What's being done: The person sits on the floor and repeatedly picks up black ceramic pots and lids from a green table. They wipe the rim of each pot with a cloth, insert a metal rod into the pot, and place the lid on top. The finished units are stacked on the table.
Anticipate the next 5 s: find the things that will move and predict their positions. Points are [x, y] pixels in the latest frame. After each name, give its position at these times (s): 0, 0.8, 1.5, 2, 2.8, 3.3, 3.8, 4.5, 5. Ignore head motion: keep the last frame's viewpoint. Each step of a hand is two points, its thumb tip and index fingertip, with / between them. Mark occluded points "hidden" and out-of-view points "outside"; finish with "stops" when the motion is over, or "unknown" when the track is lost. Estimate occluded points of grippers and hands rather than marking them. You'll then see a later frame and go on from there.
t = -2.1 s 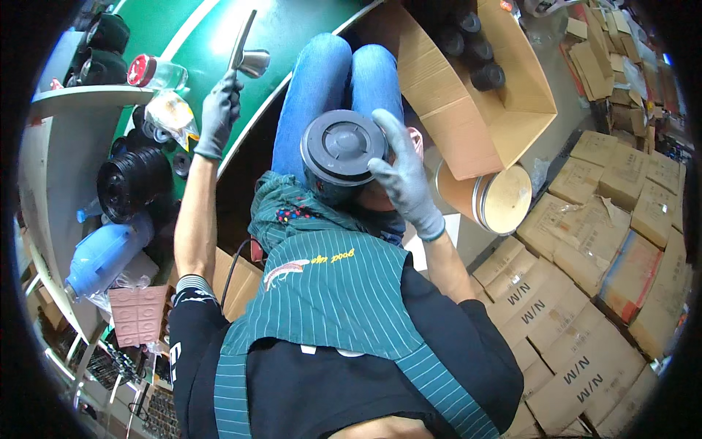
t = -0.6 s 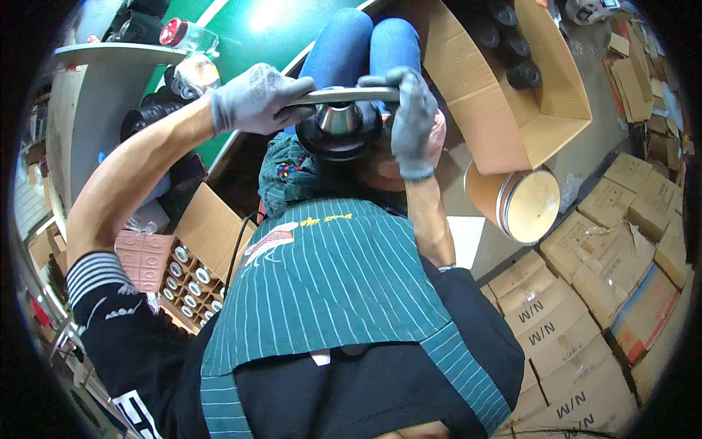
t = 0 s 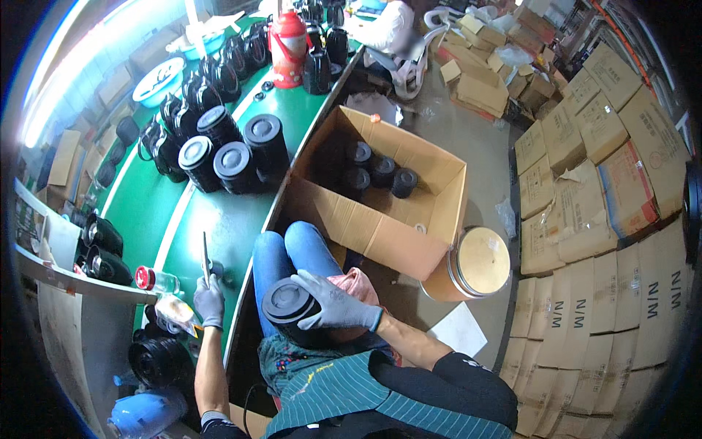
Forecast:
black thermos jug with base: [298, 313] [289, 252] [166, 227] [146, 174] [151, 166] stops
black thermos jug: [104, 236] [104, 236] [104, 236] [104, 236] [107, 228] [143, 209] [254, 272] [248, 302] [287, 316]
left hand: [210, 274]/[209, 280] [281, 317]/[258, 303] [188, 255]/[168, 249] [148, 179]/[134, 173] [107, 225]/[107, 217] [139, 229]/[139, 210] [224, 297]/[222, 278] [266, 312]/[256, 294] [287, 321]/[283, 302]
right hand: [302, 326]/[294, 276] [331, 227]/[322, 221] [309, 214]/[277, 224] [310, 222]/[278, 236] [307, 220]/[278, 234] [213, 250]/[199, 216] [283, 292]/[273, 276] [279, 327]/[269, 310] [266, 156]/[260, 112]

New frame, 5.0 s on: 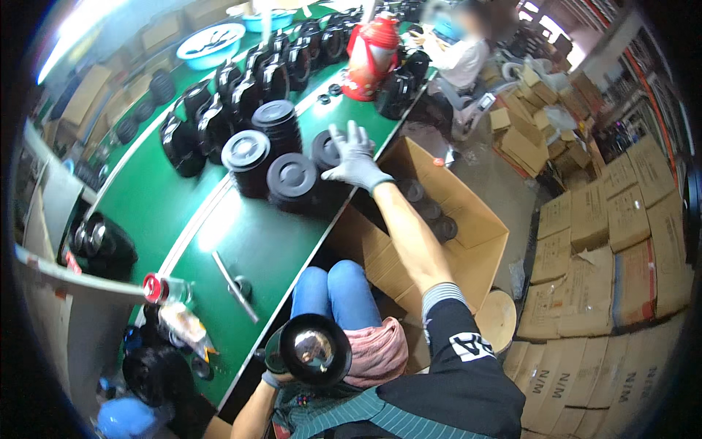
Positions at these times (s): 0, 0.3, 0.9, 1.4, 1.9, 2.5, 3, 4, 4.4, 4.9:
black thermos jug: [307, 351] [302, 344] [313, 356] [313, 356] [339, 363] [321, 368] [340, 361] [340, 371] [347, 376] [344, 399]
round black base lid: [330, 148] [340, 141] [347, 352] [366, 347] [381, 340] [379, 371] [392, 330] [398, 345] [410, 349] [394, 343]
left hand: [308, 357]/[307, 337] [305, 356]/[306, 335] [305, 355]/[306, 335] [286, 350]/[283, 330] [297, 352]/[294, 339] [300, 345]/[308, 337] [297, 360]/[300, 345] [312, 369]/[310, 350] [313, 369]/[311, 349] [347, 387]/[351, 366]
right hand: [327, 178]/[333, 125] [327, 167]/[339, 121] [351, 391]/[339, 343] [358, 387]/[354, 328] [371, 346]/[367, 309] [365, 390]/[366, 337] [382, 301]/[354, 315] [395, 327]/[367, 320] [410, 339]/[386, 320] outside/[315, 420]

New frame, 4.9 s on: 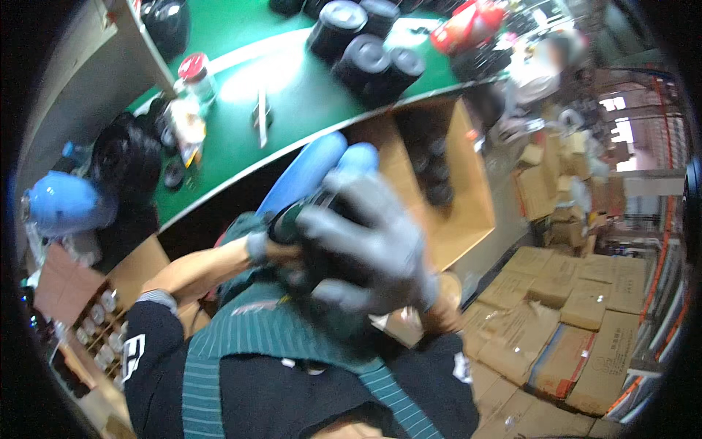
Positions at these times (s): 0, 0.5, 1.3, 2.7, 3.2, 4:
black thermos jug: [324, 241] [310, 203] [306, 214] [376, 210] [376, 226] [358, 219]
round black base lid: [388, 221] [374, 212] [376, 219] hidden hidden hidden
left hand: [316, 249]/[332, 229] [283, 180]/[291, 153] [269, 198]/[279, 189] [386, 254]/[377, 209] [380, 268]/[360, 230] [291, 228]/[301, 212]
right hand: [319, 289]/[311, 217] [373, 193]/[364, 175] [373, 265]/[391, 179] [361, 232]/[411, 216] [349, 261]/[386, 242] [379, 200]/[388, 177]

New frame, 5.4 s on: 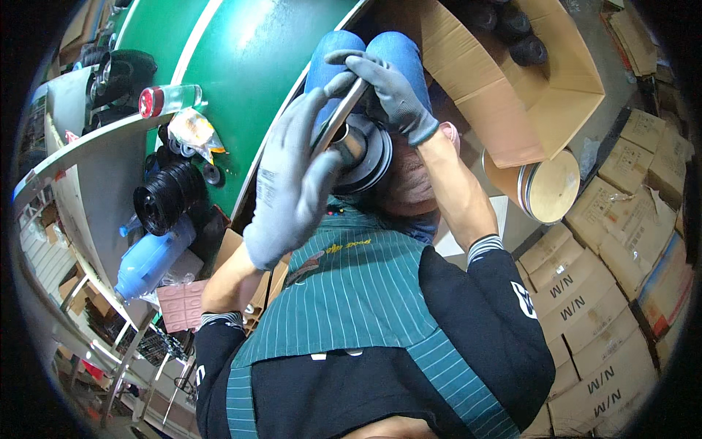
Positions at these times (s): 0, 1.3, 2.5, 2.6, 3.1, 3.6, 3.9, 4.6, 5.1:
metal T-handle tool: [342, 123] [349, 181] [348, 167] [342, 172] [398, 135] [247, 78] [253, 77] [248, 89] [248, 89]
black thermos jug: [353, 167] [353, 167] [353, 167] [353, 167] [353, 167] [353, 167] [353, 167] [351, 203] [346, 209]
round black base lid: [360, 157] [341, 173] [348, 185] [340, 190] [358, 173] [358, 173] [358, 173] [345, 205] [338, 212]
left hand: [336, 158]/[319, 94] outside/[327, 8] [334, 139]/[318, 150] [325, 128]/[313, 139] [412, 66]/[393, 76] [244, 87]/[243, 101] [256, 95]/[240, 91] [317, 216]/[310, 158] [320, 222]/[307, 159]
right hand: [351, 60]/[323, 63] [417, 72]/[344, 60] [428, 106]/[434, 139] [441, 140]/[439, 175] [470, 174]/[443, 161] [432, 165]/[424, 115] [434, 154]/[426, 117] [400, 172]/[393, 151] [386, 196]/[385, 153]

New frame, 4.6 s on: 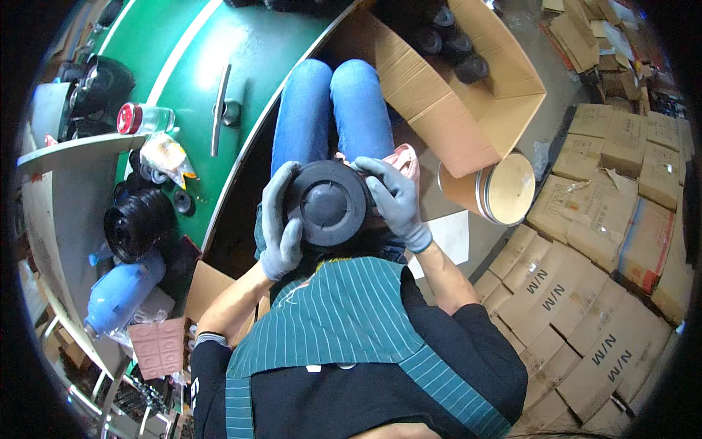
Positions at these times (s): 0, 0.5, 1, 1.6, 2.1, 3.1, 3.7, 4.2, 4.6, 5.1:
metal T-handle tool: [224, 111] [224, 111] [224, 111] [280, 108] [301, 148] [283, 134] [299, 141] [309, 154] [293, 146] [205, 112]
black thermos jug: [327, 211] [327, 211] [318, 177] [316, 178] [315, 186] stops
round black base lid: [326, 204] [323, 206] [304, 161] [320, 157] [333, 163] [314, 162] [328, 168] [322, 177] [309, 171] [305, 167]
left hand: [298, 222]/[286, 169] [301, 227]/[283, 171] [290, 179]/[284, 148] [267, 131]/[267, 99] [330, 172]/[286, 127] [293, 135]/[265, 111] [321, 148]/[297, 130] [299, 173]/[311, 128] [288, 166]/[287, 130] [210, 124]/[195, 109]
right hand: [369, 178]/[360, 160] [361, 195]/[356, 158] [336, 141]/[316, 122] [368, 127]/[344, 101] [269, 88]/[237, 101] [283, 72]/[257, 80] [284, 81]/[257, 87] [361, 91]/[333, 93] [306, 76]/[278, 79] [350, 165]/[345, 120]

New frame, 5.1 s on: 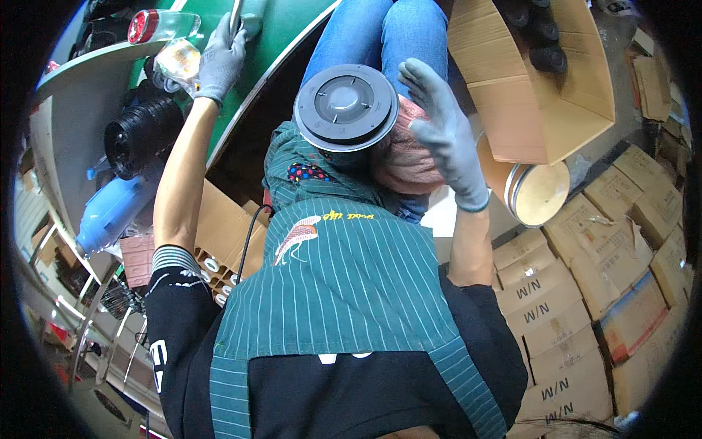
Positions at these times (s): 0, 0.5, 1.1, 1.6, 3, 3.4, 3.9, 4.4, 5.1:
black thermos jug: [346, 123] [361, 132] [338, 172] [390, 95] hidden hidden hidden hidden hidden
black thermos jug: outside outside outside outside outside outside outside [312, 12] [312, 54]
round black base lid: [346, 106] [349, 119] [324, 166] [392, 72] hidden hidden hidden hidden hidden
left hand: [245, 30]/[231, 12] [322, 90]/[336, 61] [292, 166]/[277, 115] [282, 126]/[258, 66] unknown
right hand: [402, 123]/[410, 65] [356, 179]/[384, 79] [343, 218]/[387, 115] [375, 139]/[424, 56] outside/[322, 0] outside outside [340, 48]/outside outside

